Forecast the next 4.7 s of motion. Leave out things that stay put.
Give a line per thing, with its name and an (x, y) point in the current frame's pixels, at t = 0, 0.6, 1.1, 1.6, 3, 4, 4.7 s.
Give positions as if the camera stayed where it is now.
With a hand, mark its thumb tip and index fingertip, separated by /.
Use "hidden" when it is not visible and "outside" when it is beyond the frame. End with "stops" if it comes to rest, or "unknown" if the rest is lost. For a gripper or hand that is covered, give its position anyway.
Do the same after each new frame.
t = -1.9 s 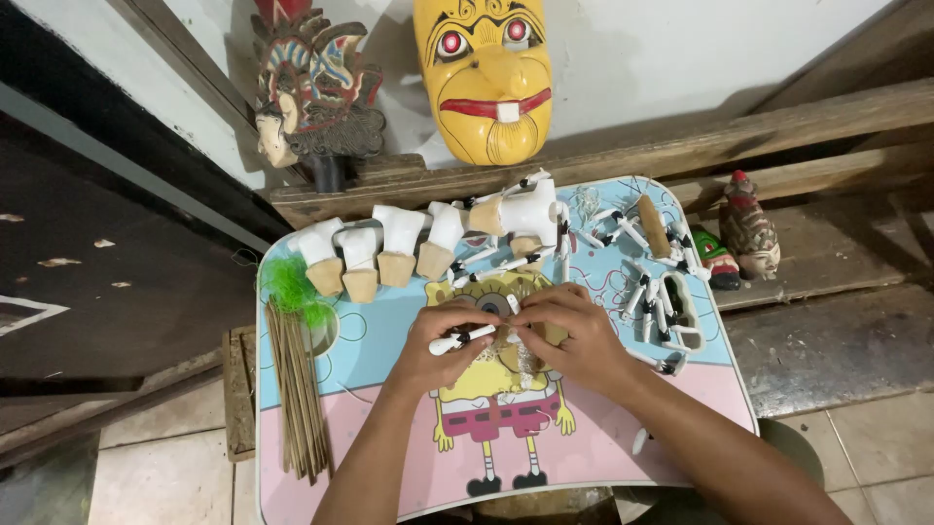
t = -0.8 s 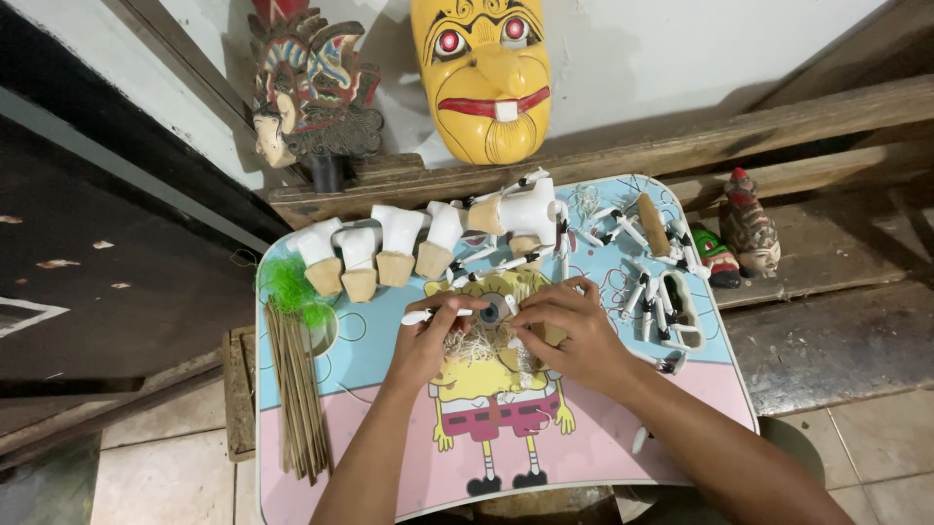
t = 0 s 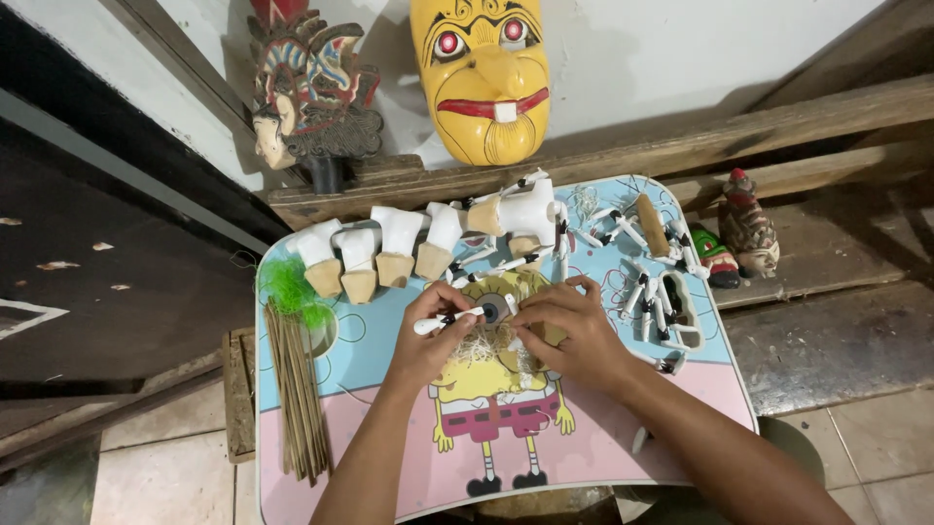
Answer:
wooden-handled awl: (651, 226) (651, 226) (651, 226) (651, 226) (700, 207) (557, 312) (553, 314)
right hand: (516, 328)/(511, 324) (517, 322)/(514, 317) (521, 321)/(512, 314) (545, 306)/(544, 293) (719, 217)/(720, 203) (561, 318)/(566, 291) (552, 323)/(562, 299)

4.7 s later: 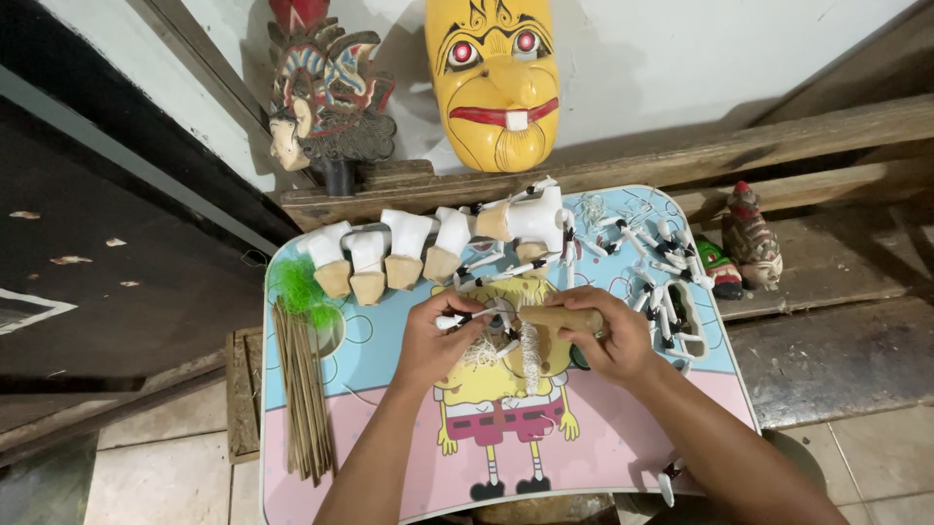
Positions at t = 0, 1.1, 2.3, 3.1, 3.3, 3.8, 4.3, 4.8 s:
right hand: (559, 327)/(569, 304) (559, 341)/(544, 332) (556, 356)/(538, 328) (569, 369)/(529, 334) (548, 355)/(537, 343) (563, 364)/(528, 324) (549, 343)/(526, 325) (540, 350)/(533, 334)

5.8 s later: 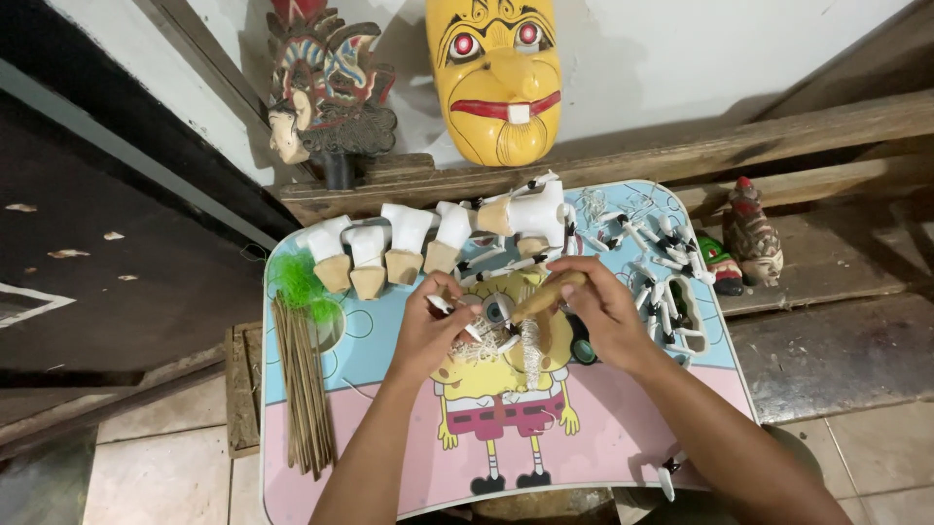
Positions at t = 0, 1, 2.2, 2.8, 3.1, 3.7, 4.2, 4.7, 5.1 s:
white and black jointed puppet arm: (452, 314) (465, 292) (458, 283) (461, 286) stops
left hand: (481, 305)/(462, 297) (486, 302)/(490, 314) (456, 293)/(462, 269) (459, 292)/(465, 269) (460, 292)/(464, 272) stops
right hand: (565, 286)/(549, 265) (559, 294)/(561, 273) (535, 313)/(529, 284) (526, 317)/(518, 290) (524, 317)/(516, 289) (526, 320)/(520, 293) (529, 324)/(531, 298) (532, 311)/(536, 298) (529, 311)/(533, 302)

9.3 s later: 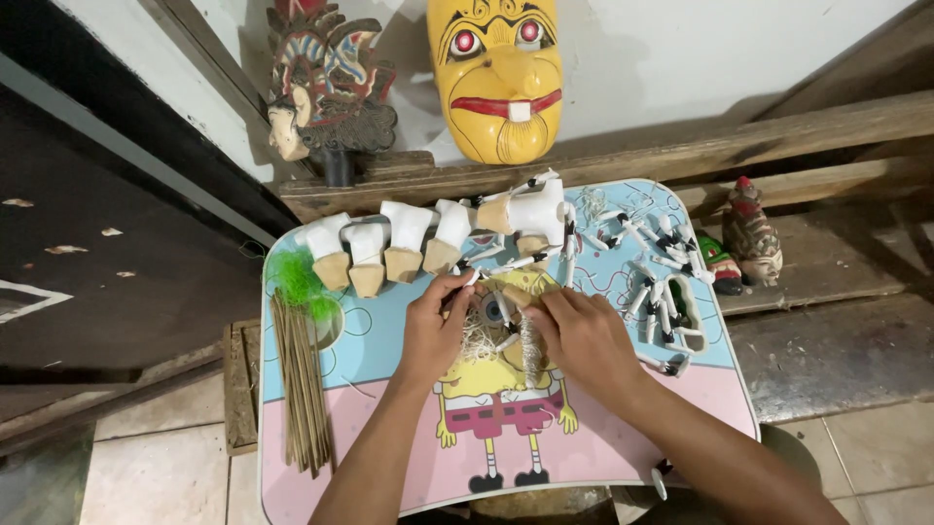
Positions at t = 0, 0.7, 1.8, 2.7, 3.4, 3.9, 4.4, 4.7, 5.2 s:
left hand: (467, 291)/(471, 272) (468, 293)/(474, 275) (470, 294)/(475, 276) (472, 295)/(479, 280) stops
right hand: (527, 313)/(539, 306) (534, 329)/(540, 300) (527, 328)/(536, 298) (538, 325)/(539, 296) (533, 330)/(539, 301) (541, 321)/(536, 307) (538, 331)/(539, 302) stops

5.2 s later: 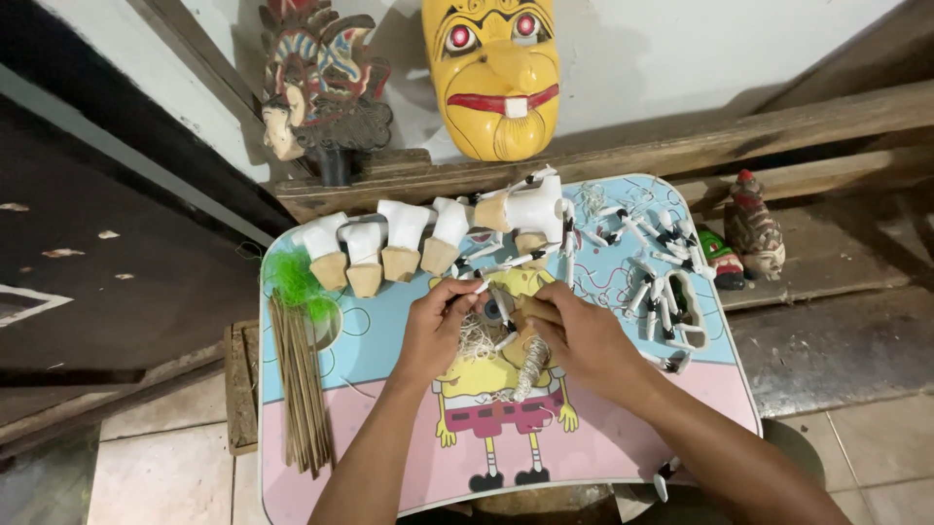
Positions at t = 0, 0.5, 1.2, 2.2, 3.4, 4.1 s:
wooden-handled awl: (539, 311) (536, 309) (538, 310) (536, 311) (537, 310) (560, 306)

